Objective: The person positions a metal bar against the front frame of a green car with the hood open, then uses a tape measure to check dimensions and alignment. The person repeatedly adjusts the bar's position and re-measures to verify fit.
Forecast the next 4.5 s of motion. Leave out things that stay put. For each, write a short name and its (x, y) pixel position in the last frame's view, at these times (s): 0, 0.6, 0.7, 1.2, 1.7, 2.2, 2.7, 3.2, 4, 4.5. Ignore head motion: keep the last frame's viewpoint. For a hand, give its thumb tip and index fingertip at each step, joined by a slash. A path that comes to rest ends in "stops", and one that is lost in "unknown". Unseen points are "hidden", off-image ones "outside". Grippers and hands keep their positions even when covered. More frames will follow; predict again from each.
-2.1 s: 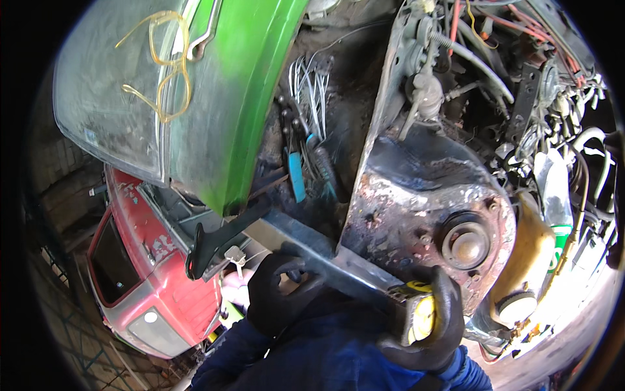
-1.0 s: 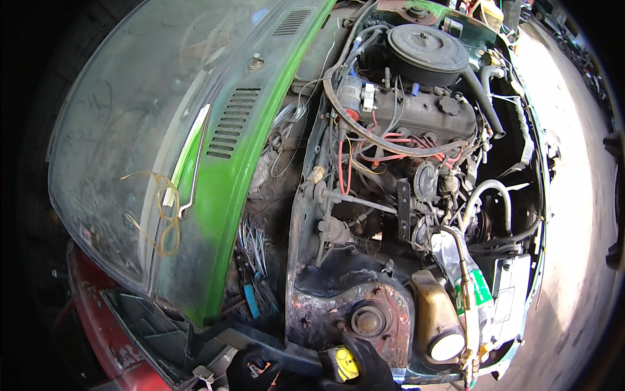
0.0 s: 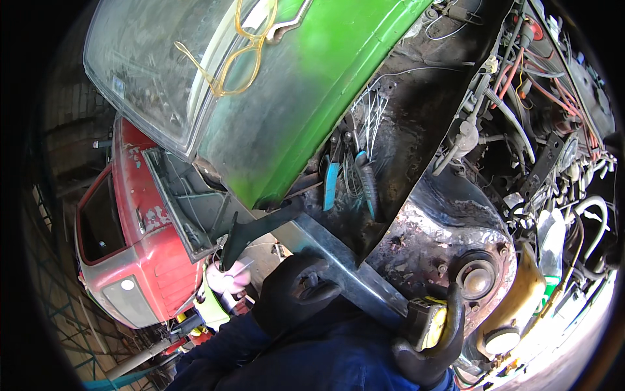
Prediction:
yellow and black tape measure: (428, 324) (423, 328) (423, 329) (417, 329) (385, 348) (325, 360) (314, 373) (332, 371) (411, 388) (472, 365)
long shiny sheet-metal bar: (350, 277) (345, 279) (345, 277) (346, 275) (337, 258) (337, 258) (337, 258) (337, 258) (337, 258) (359, 278)
left hand: (334, 290)/(321, 265) (323, 291)/(315, 270) (318, 288)/(313, 271) (319, 282)/(316, 260) (327, 298)/(329, 265) (322, 343)/(342, 313) (316, 349)/(334, 328) (267, 320)/(269, 310) (292, 299)/(303, 285) (326, 280)/(329, 248)
right hand: (383, 342)/(451, 287) (367, 351)/(444, 293) (365, 351)/(445, 293) (369, 343)/(442, 290) (381, 338)/(417, 311) (338, 351)/(336, 342) (319, 363)/(335, 333) (343, 356)/(350, 335) (420, 367)/(425, 366) (473, 355)/(478, 354)

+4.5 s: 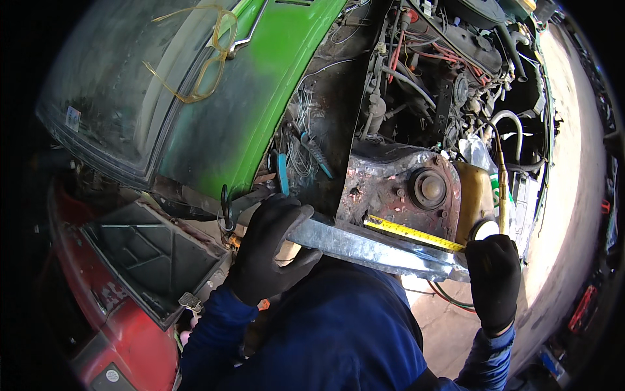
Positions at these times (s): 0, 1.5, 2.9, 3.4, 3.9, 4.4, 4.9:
yellow and black tape measure: (475, 252) hidden (421, 235) stops
long shiny sheet-metal bar: (337, 241) (332, 236) (302, 196) (298, 180) (304, 170) (317, 129) (322, 122)
left hand: (310, 253)/(305, 210) (310, 265)/(298, 234) (264, 277)/(263, 275) (274, 286)/(274, 286) (303, 304)/(301, 303) (306, 314)/(307, 312) (316, 337)/(317, 334)
right hand: (470, 255)/(473, 249) (415, 237)/(416, 216) (408, 249)/(419, 223) (388, 244)/(375, 230) (383, 236)/(364, 222) (395, 212)/(386, 198) (394, 214)/(383, 198)

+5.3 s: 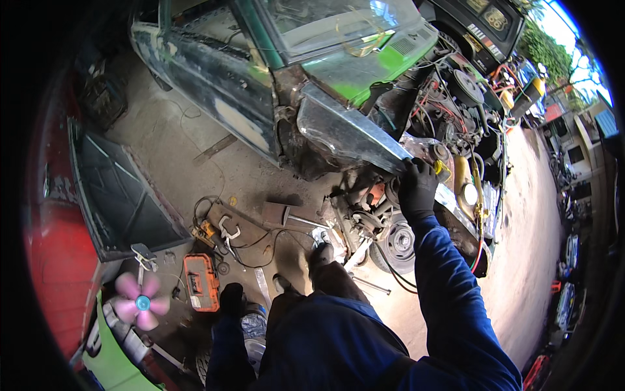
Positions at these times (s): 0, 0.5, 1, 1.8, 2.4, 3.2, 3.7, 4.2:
long shiny sheet-metal bar: (356, 135) (369, 153) (367, 162) (367, 176) (382, 162) (388, 148) (388, 148) (362, 137)
left hand: (242, 291)/(241, 286) (306, 164)/(299, 139) (340, 119)/(334, 90) (331, 115)/(327, 87) (342, 111)/(340, 84) (269, 294)/(264, 285) (373, 194)/(384, 177) (413, 171)/(422, 176)
right hand: (406, 175)/(406, 158) (391, 183)/(399, 162) (384, 191)/(392, 165) (399, 219)/(390, 206) (363, 301)/(364, 299) (362, 312)/(365, 308) (359, 295)/(360, 296) (351, 277)/(355, 274)

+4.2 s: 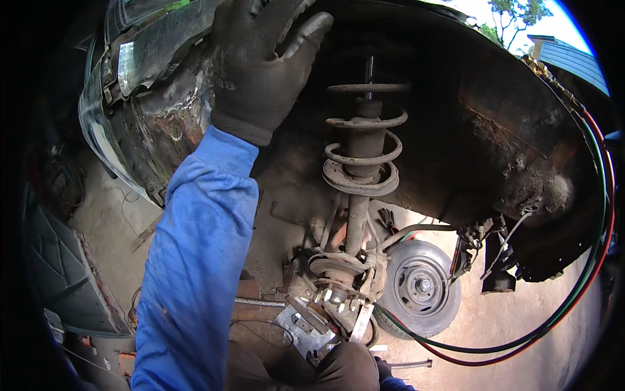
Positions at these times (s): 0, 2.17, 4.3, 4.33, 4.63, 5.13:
long shiny sheet-metal bar: (186, 34) (247, 60) (232, 13) (232, 13) (244, 11) (243, 32)
left hand: (313, 25)/outside (330, 84)/(337, 43) (186, 13)/(203, 1) (184, 16)/(201, 1) (200, 39)/(212, 17) (216, 46)/(216, 50)
right hand: (364, 364)/(370, 357) outside outside outside outside outside

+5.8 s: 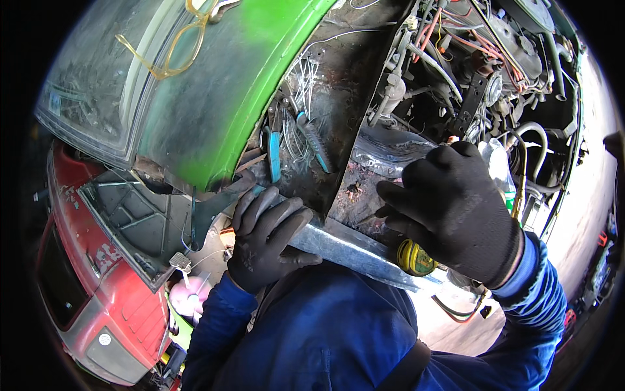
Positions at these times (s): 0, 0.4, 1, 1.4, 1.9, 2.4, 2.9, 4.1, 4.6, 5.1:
dark-handled pointed scribing tool: (383, 211) (356, 203) (344, 208) (343, 247) (348, 204) (363, 214) hidden hidden (336, 213) (333, 216)
left hand: (322, 260)/(302, 213) (320, 260)/(297, 214) (323, 259)/(303, 212) (324, 258)/(296, 202) (327, 261)/(295, 200) (327, 259)/(294, 196) (329, 260)/(298, 195) stops
right hand: (398, 224)/(392, 195) (376, 207)/(370, 189) (366, 212)/(365, 197) (367, 244)/(374, 228) (359, 210)/(368, 198) (387, 226)/(389, 202) (351, 215)/(336, 196) (326, 217)/(329, 208) (350, 218)/(350, 213) (340, 218)/(339, 207)

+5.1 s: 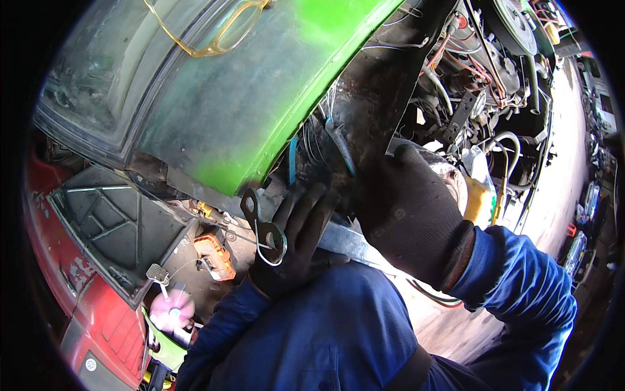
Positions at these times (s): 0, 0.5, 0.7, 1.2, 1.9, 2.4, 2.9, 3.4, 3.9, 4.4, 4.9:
dark-handled pointed scribing tool: (368, 216) (367, 220) (371, 212) (429, 233) (476, 251) (451, 256) (461, 253) (499, 260) (474, 252) (486, 257) (475, 245)
left hand: (350, 262)/(323, 197) (351, 259)/(326, 195) (350, 259)/(325, 196) (349, 260)/(321, 193) (341, 258)/(310, 194) (335, 257)/(302, 193) (331, 254)/(301, 187) (334, 260)/(320, 215) (342, 300)/(365, 288) (315, 275)/(339, 260) (325, 261)/(323, 225)
right hand: (370, 217)/(368, 208) (380, 223)/(380, 216) (392, 213)/(393, 205) (356, 212)/(359, 204) (466, 257)/(480, 235) (442, 257)/(456, 232) (457, 255)/(465, 233) (490, 260)/(504, 235) (463, 258)/(471, 239) (478, 262)/(491, 240) (469, 250)/(481, 227)

